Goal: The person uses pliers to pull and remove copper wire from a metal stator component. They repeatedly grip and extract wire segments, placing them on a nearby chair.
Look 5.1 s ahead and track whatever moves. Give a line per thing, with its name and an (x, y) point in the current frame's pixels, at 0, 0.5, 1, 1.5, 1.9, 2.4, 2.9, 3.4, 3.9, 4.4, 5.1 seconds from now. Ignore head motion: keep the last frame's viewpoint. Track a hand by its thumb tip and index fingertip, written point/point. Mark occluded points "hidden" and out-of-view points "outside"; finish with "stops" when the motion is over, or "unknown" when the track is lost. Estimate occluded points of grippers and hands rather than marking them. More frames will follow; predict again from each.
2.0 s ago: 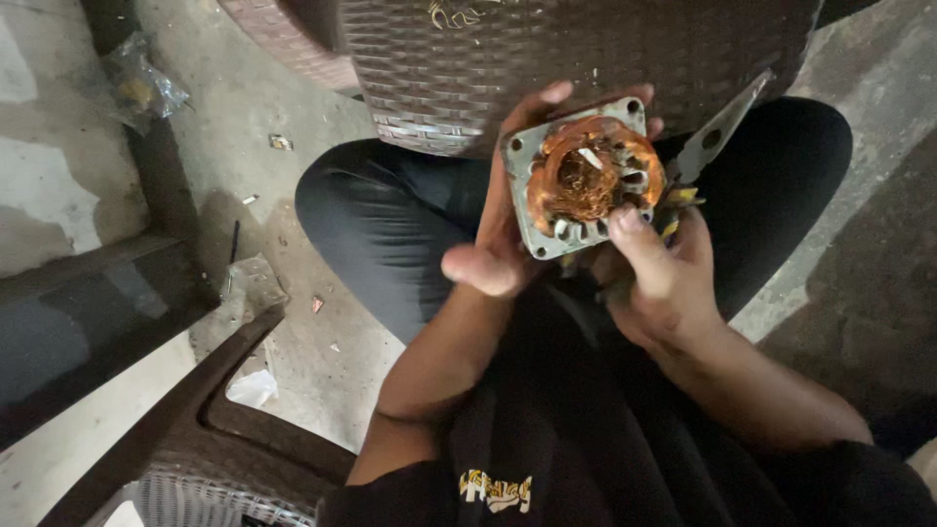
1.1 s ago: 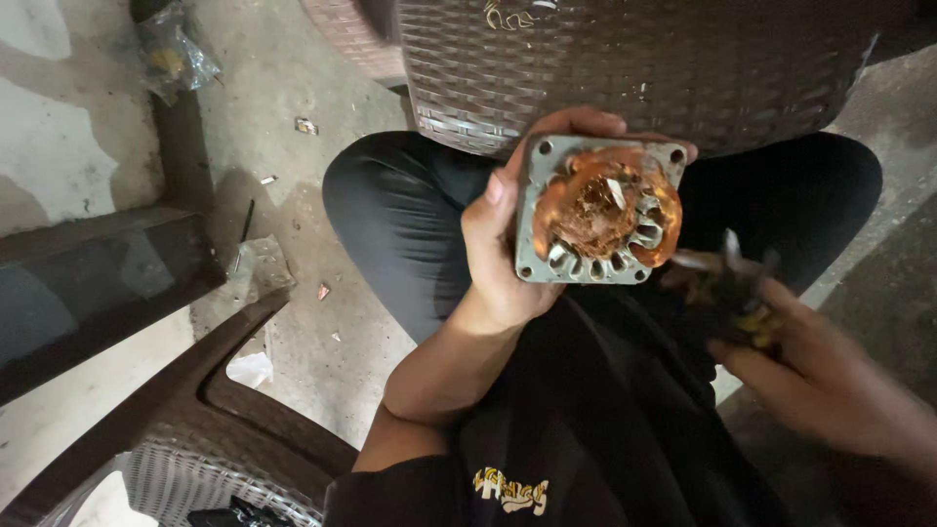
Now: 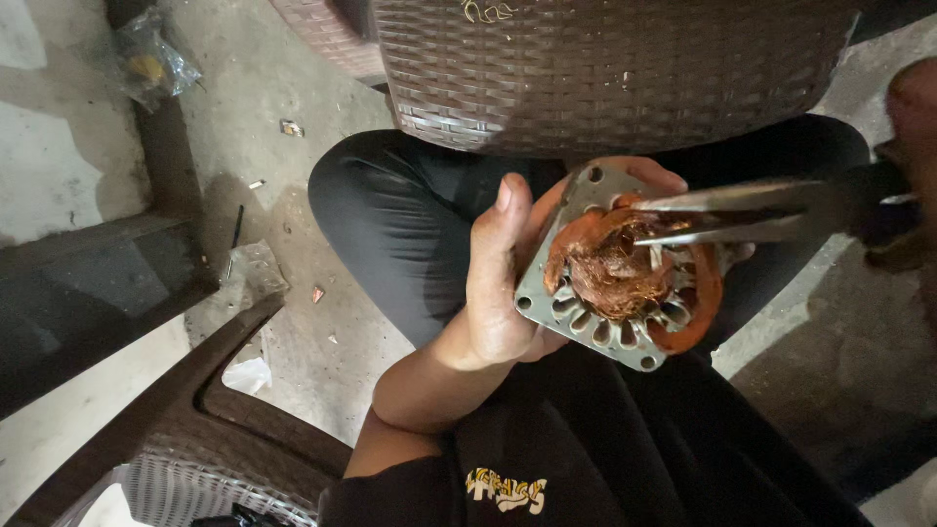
metal stator with copper windings: (622, 266) (621, 264) (606, 255) (627, 277) (635, 276) (629, 272) (630, 274) (627, 268) (622, 258) (631, 263) (649, 269)
needle-nose pliers with black and yellow handles: (827, 208) (816, 225) (798, 331) (802, 368) (805, 375) (807, 367) (811, 364) (804, 362) (720, 324) (720, 333) (730, 341)
left hand: (505, 180)/(659, 202) (503, 203)/(650, 182) (543, 251)/(621, 186) (589, 288)/(663, 212) (596, 292)/(671, 221) (587, 268)/(660, 214) (594, 278)/(662, 218) (614, 288)/(659, 226) (614, 256)/(655, 217) (630, 261)/(663, 222) (641, 249)/(690, 233)
right hand: (799, 313)/(753, 237) (811, 279)/(781, 204) (760, 368)/(729, 265) (801, 410)/(761, 347) (802, 406)/(771, 358) (794, 417)/(767, 362) (795, 402)/(776, 356) (808, 405)/(780, 358) (759, 378)/(707, 310) (765, 396)/(705, 319) (720, 369)/(694, 324)

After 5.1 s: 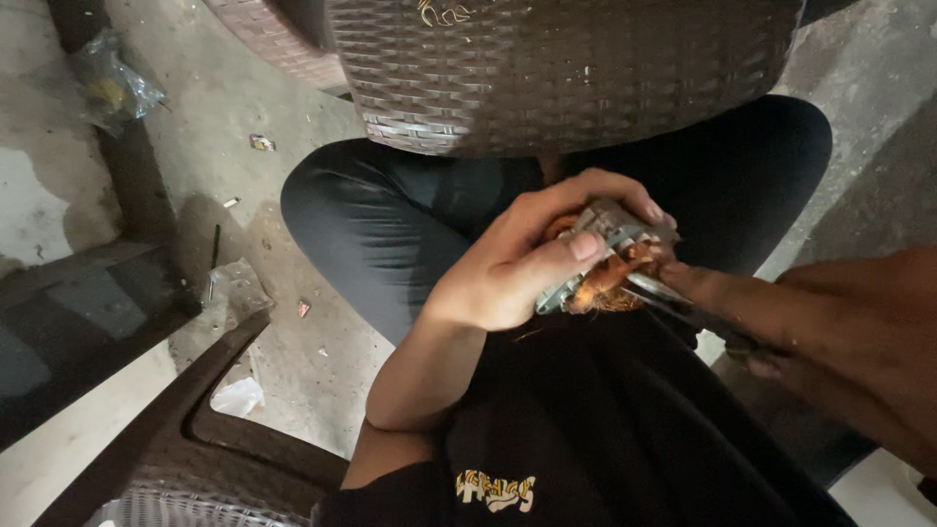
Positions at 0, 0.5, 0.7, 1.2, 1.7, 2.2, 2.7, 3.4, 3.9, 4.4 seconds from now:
metal stator with copper windings: (606, 256) (607, 241) (591, 229) (521, 188) (509, 191) (547, 217) (550, 222) (550, 221) (553, 227) (572, 226)
needle-nose pliers with black and yellow handles: (706, 318) (701, 309) (739, 307) (653, 347) (616, 364) (686, 304) (678, 289) (675, 275) (672, 275) (654, 268)
left hand: (594, 237)/(644, 217) (583, 208)/(636, 191) (554, 194)/(620, 169) (453, 147)/(535, 128) (432, 151)/(519, 128) (512, 212)/(560, 166) (515, 214)/(565, 175) (538, 227)/(575, 179) (567, 241)/(589, 183) (519, 349)/(597, 150)
right hand: (698, 346)/(671, 304) (727, 358)/(689, 292) (752, 348)/(712, 255) (655, 370)/(651, 353) (638, 430)/(615, 428) (719, 384)/(669, 330) (716, 374)/(693, 343) (695, 329)/(690, 313) (693, 315)/(708, 325) (659, 303)/(660, 307)

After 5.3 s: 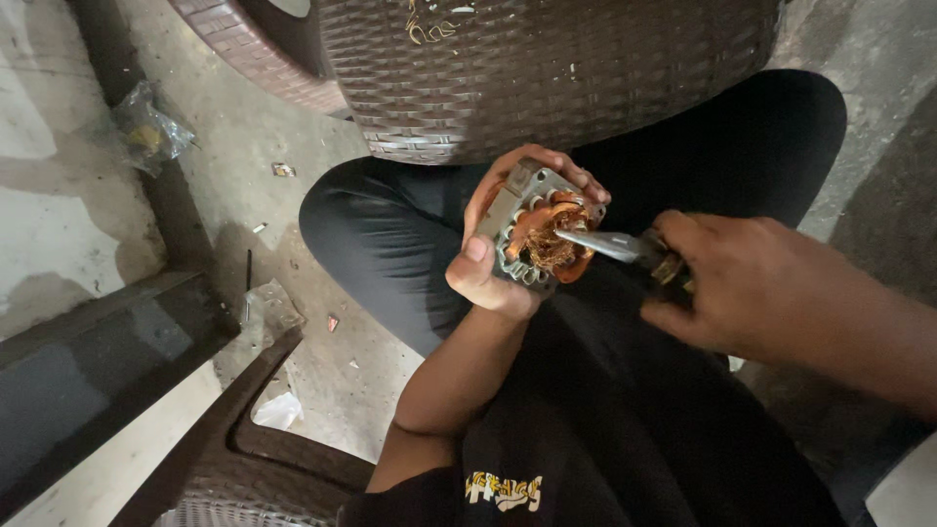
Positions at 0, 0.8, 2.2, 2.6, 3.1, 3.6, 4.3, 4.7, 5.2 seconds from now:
metal stator with copper windings: (540, 228) (533, 225) (540, 216) (536, 212) (528, 221) (527, 237) (508, 238) stops
needle-nose pliers with black and yellow handles: (651, 255) (680, 259) (645, 232) (644, 229) (636, 233) (656, 280) (614, 287) (578, 280) (630, 267)
left hand: (470, 242)/(558, 172) (470, 250)/(545, 172) (477, 224)/(551, 156) (473, 195)/(561, 160) (456, 242)/(535, 168) (456, 280)/(529, 189) (457, 289)/(496, 183) (466, 291)/(480, 182) (445, 272)/(518, 181)
right hand: (654, 321)/(680, 267) (707, 311)/(697, 264) (661, 281)/(705, 233) (693, 226)/(736, 242) (672, 283)/(695, 222) (685, 330)/(663, 310) (645, 321)/(605, 317) (585, 324)/(571, 317) (620, 317)/(641, 277)

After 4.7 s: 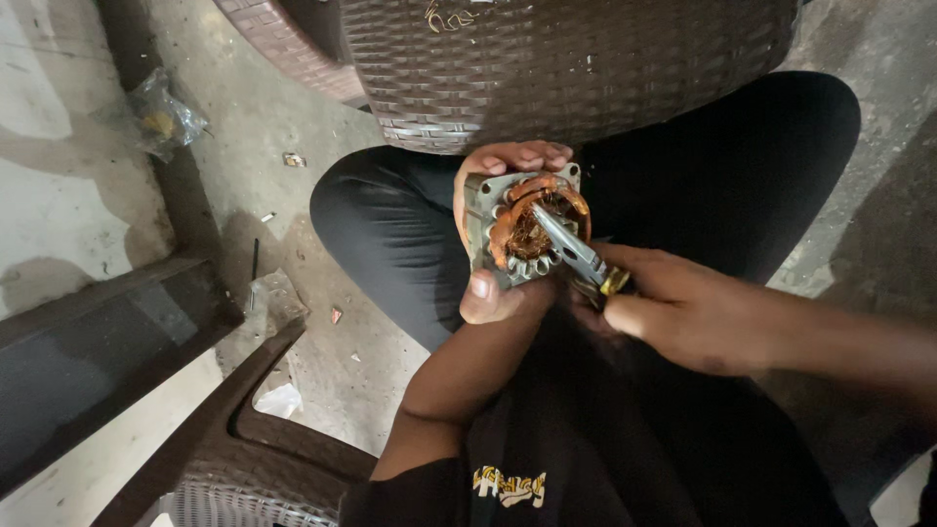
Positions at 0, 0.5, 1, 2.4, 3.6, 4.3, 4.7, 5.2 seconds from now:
metal stator with copper windings: (527, 225) (531, 225) (559, 210) (568, 191) (544, 172) (545, 162) (562, 232) (579, 249)
needle-nose pliers with black and yellow handles: (597, 275) (652, 264) (661, 247) (678, 178) (705, 182) (619, 240) (638, 257) hidden
left hand: (487, 280)/(505, 170) (467, 260)/(545, 170) (489, 194)/(589, 162) (465, 159)/(568, 106) (464, 155)/(542, 116) (490, 202)/(486, 82) (477, 212)/(565, 147) (488, 213)/(591, 174)
right hand: (603, 320)/(588, 313) (640, 314)/(662, 275) (691, 280)/(747, 258) (688, 222)/(750, 176) (732, 214)/(759, 122) (623, 267)/(600, 229) (611, 281)/(583, 257) (589, 288)/(558, 239)

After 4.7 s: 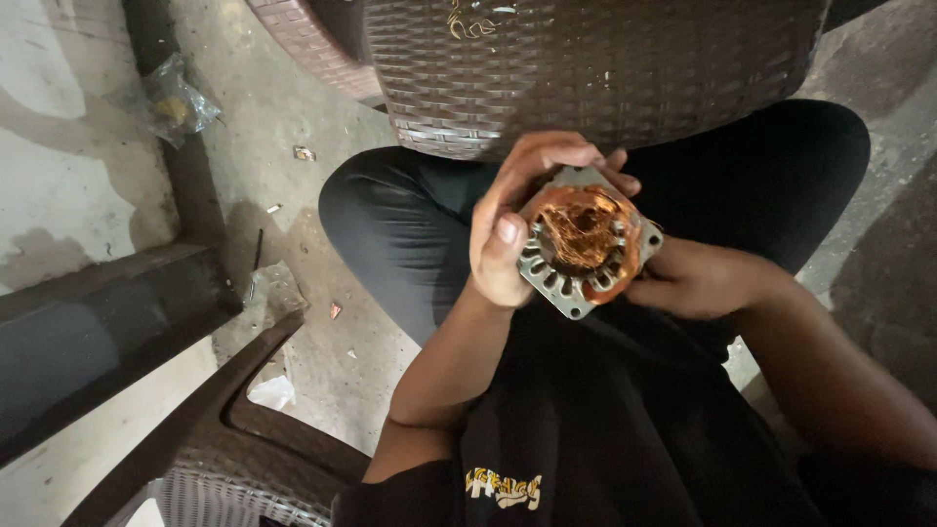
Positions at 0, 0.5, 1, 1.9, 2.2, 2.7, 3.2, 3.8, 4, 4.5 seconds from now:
metal stator with copper windings: (586, 242) (600, 259) (605, 261) (617, 257) (627, 220) (615, 234) (598, 234) (576, 264) (572, 270) (588, 264)
left hand: (506, 216)/(592, 159) (514, 218)/(616, 187) (517, 216)/(617, 192) (535, 218)/(632, 199) (606, 342)/(609, 144) (632, 329)/(568, 154) (625, 336)/(554, 144) (593, 334)/(562, 180) (570, 342)/(561, 189) (612, 345)/(565, 192)
right hand: (618, 294)/(591, 268) (598, 299)/(570, 249) (607, 306)/(575, 276) (619, 342)/(592, 314) (611, 309)/(586, 258) (597, 320)/(582, 283) (577, 307)/(564, 263) (564, 296)/(556, 260) (576, 267)/(567, 231) (603, 306)/(579, 267)

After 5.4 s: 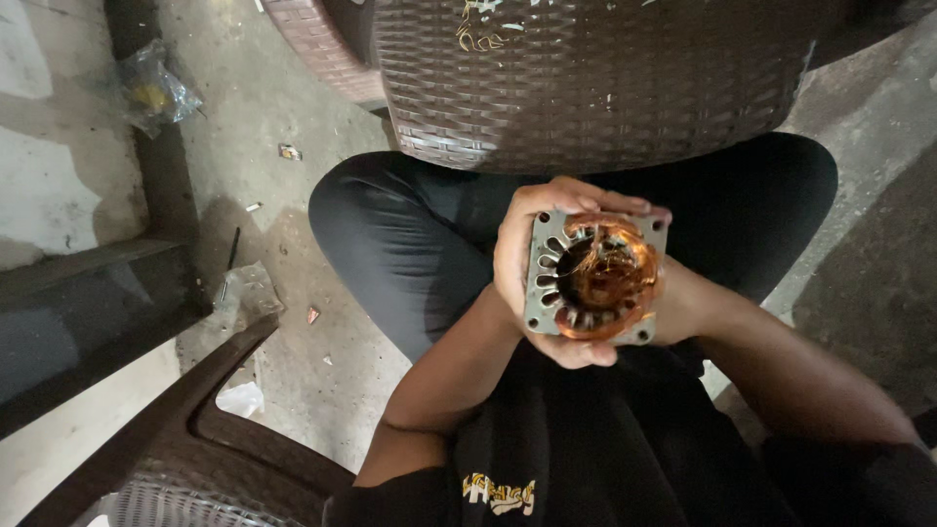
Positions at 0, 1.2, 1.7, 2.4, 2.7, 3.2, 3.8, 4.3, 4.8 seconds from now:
metal stator with copper windings: (596, 277) (596, 276) (604, 277) (591, 291) (584, 300) (577, 279) (560, 270) (585, 266) (609, 266)
needle-nose pliers with black and yellow handles: hidden hidden hidden hidden hidden hidden (646, 261) (728, 288) (715, 264)
left hand: (608, 352)/(577, 205) (594, 347)/(594, 196) (619, 356)/(585, 203) (586, 365)/(594, 214) (563, 372)/(598, 224) (568, 347)/(575, 202) (585, 354)/(537, 214) (624, 352)/(569, 206) (658, 338)/(602, 171)
right hand: (581, 331)/(559, 285) (611, 280)/(595, 250) (595, 320)/(579, 276) (586, 293)/(588, 273) (594, 285)/(597, 264) (595, 303)/(584, 255) (641, 285)/(628, 266) (749, 322)/(741, 284) (731, 304)/(760, 306)

